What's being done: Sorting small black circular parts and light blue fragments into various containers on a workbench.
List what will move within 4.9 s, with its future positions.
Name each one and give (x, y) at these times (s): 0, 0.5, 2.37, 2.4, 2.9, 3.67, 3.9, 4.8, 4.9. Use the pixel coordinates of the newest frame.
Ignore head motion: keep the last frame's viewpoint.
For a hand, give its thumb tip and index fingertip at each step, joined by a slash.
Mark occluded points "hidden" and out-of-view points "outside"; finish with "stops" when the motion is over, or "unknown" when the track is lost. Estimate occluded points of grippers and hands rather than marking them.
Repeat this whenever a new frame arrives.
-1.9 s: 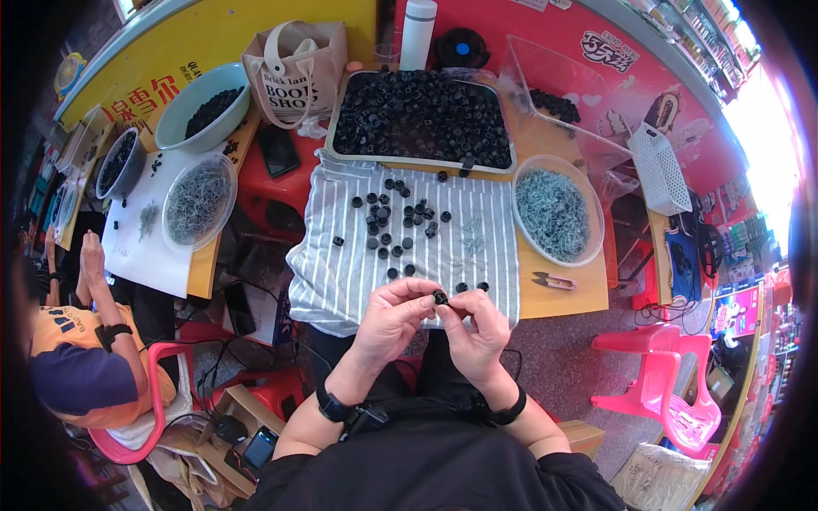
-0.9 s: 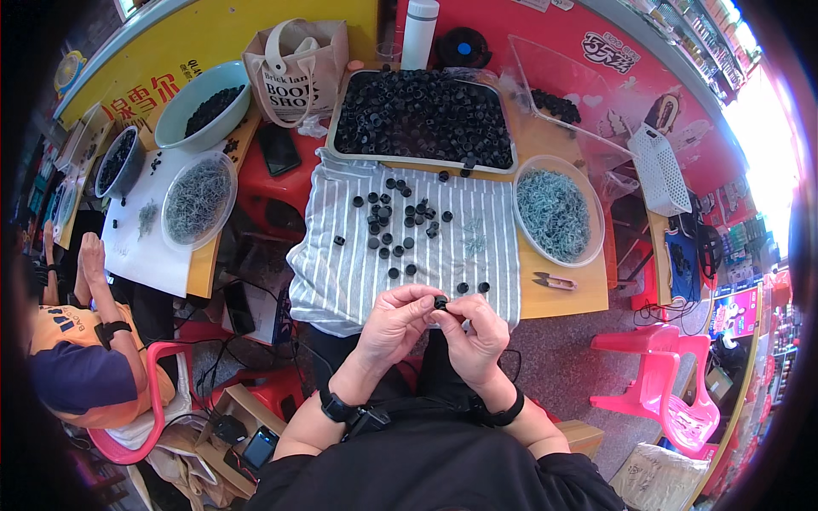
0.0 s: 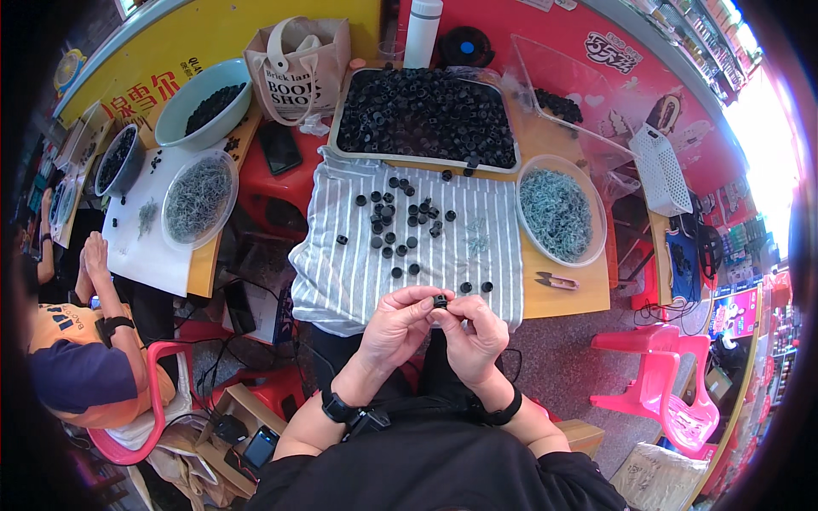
black round plastic cap: (440, 301) (438, 298) (435, 288) (435, 288) (444, 283) (435, 292) hidden hidden hidden
left hand: (425, 301)/(438, 291) (422, 298)/(433, 289) (419, 295)/(432, 278) (419, 295)/(431, 278) (427, 295)/(432, 262) (424, 290)/(430, 269) (426, 297)/(434, 279) outside outside
right hand: (436, 310)/(449, 312) (433, 308)/(448, 308) (431, 290)/(442, 278) (430, 291)/(442, 277) (443, 288)/(454, 275) (446, 286)/(441, 283) (536, 194)/(535, 190) (465, 295)/(461, 279) (457, 295)/(454, 280)

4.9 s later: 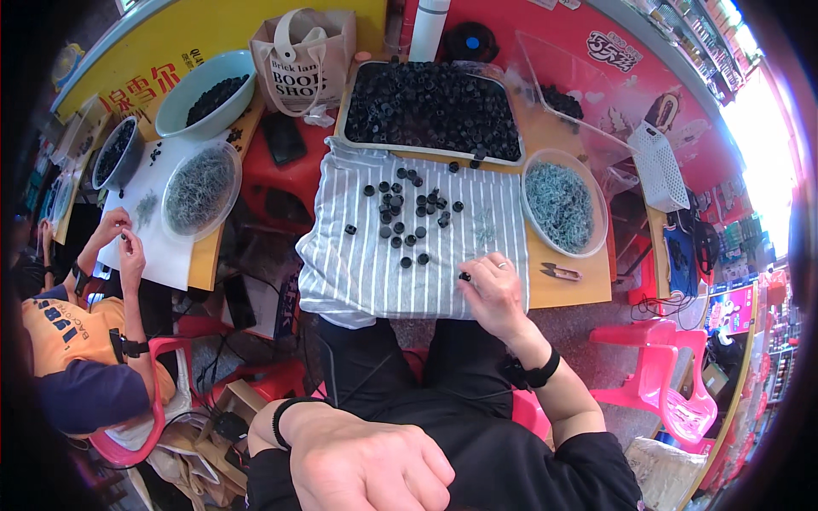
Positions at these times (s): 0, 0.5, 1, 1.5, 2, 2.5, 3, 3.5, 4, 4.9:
black round plastic cap: (464, 276) (444, 276) stops
black round plastic cap: (350, 230) (350, 230) (350, 230) (356, 229) hidden hidden hidden hidden hidden (366, 240)
left hand: outside outside (388, 276)/(390, 267) (356, 244)/(353, 230) (370, 244)/(371, 227) (394, 260)/(394, 242) (392, 259)/(392, 244) (393, 260)/(393, 244) (393, 260)/(392, 244) (445, 267)/(454, 253)
right hand: (464, 285)/(461, 269) (483, 258)/(477, 251) (480, 265)/(472, 253) (486, 259)/(485, 247) (479, 255)/(478, 249) (452, 208)/(449, 202) (455, 210)/(452, 206) (457, 212)/(452, 208) (450, 218)/(443, 210) (458, 285)/(462, 261)

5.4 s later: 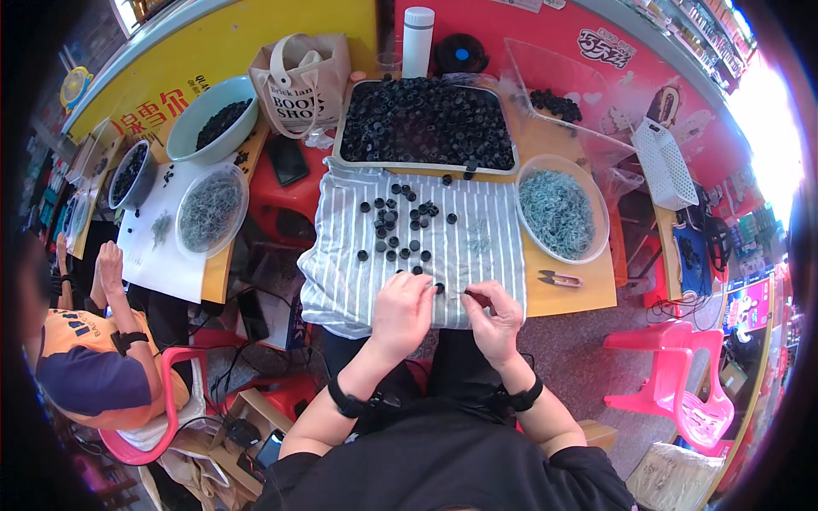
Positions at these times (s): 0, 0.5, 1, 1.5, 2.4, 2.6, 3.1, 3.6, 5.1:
left hand: (432, 290)/(430, 278) (438, 314)/(443, 304) (421, 291)/(433, 278) (423, 295)/(433, 284) (424, 296)/(434, 287) (425, 296)/(434, 288) (425, 298)/(434, 289) stops
right hand: (465, 300)/(469, 293) (466, 299)/(472, 291) (446, 308)/(452, 299) (445, 306)/(449, 297) (442, 310)/(448, 304) (441, 310)/(446, 302) (439, 310)/(448, 304) (438, 309)/(447, 304) (437, 310)/(441, 303)

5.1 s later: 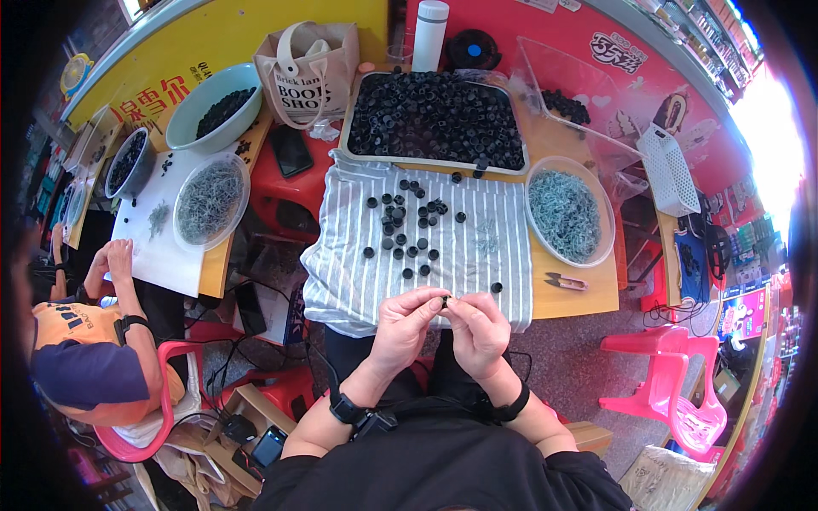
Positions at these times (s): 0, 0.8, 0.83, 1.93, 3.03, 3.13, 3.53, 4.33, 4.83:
black round plastic cap: (433, 254) (433, 254) (433, 254) (433, 254) (448, 312) (452, 326) (446, 300) (434, 298) (438, 298)
left hand: (434, 303)/(445, 294) (444, 315)/(449, 292) (444, 314)/(449, 292) (414, 291)/(418, 277) (429, 305)/(442, 297) (442, 316)/(457, 307) (437, 304)/(444, 289) stops
right hand: (445, 310)/(450, 303) (447, 304)/(452, 290) (447, 304)/(453, 290) (577, 139)/(584, 129) (457, 317)/(452, 302) (459, 330)/(454, 318) (482, 275)/(481, 269) (441, 246)/(431, 239) (450, 228)/(441, 223)

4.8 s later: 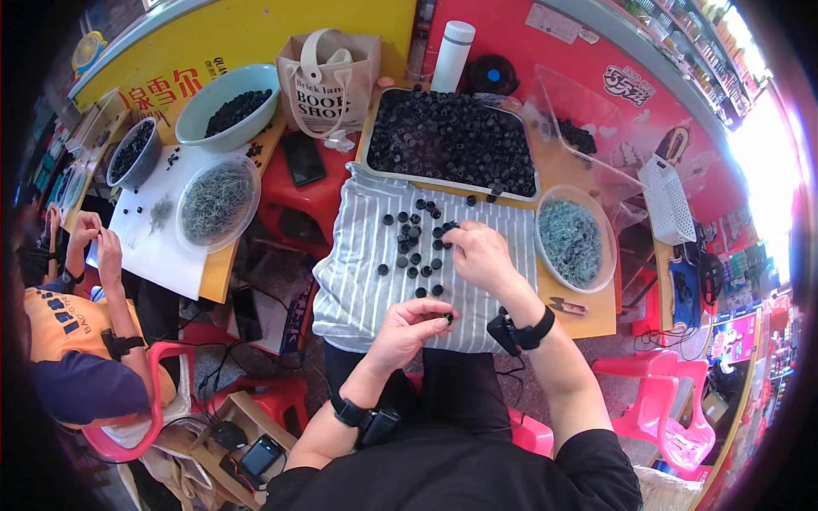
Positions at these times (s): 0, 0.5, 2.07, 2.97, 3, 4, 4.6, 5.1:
black round plastic cap: (449, 318) (447, 316) (435, 307) (429, 310) (429, 310) (422, 306) (429, 307) (455, 312)
left hand: (441, 323)/(450, 308) (439, 321)/(447, 307) (426, 310)/(433, 297) (418, 311)/(425, 300) (419, 311)/(426, 300) (413, 309)/(418, 296) (419, 310)/(428, 294) (442, 314)/(450, 299)
right hand: (462, 249)/(453, 244) (486, 297)/(482, 295) (473, 318)/(470, 310) (464, 324)/(460, 317) (465, 324)/(460, 317) (452, 329)/(457, 324) (463, 322)/(464, 316) (462, 324)/(469, 315)

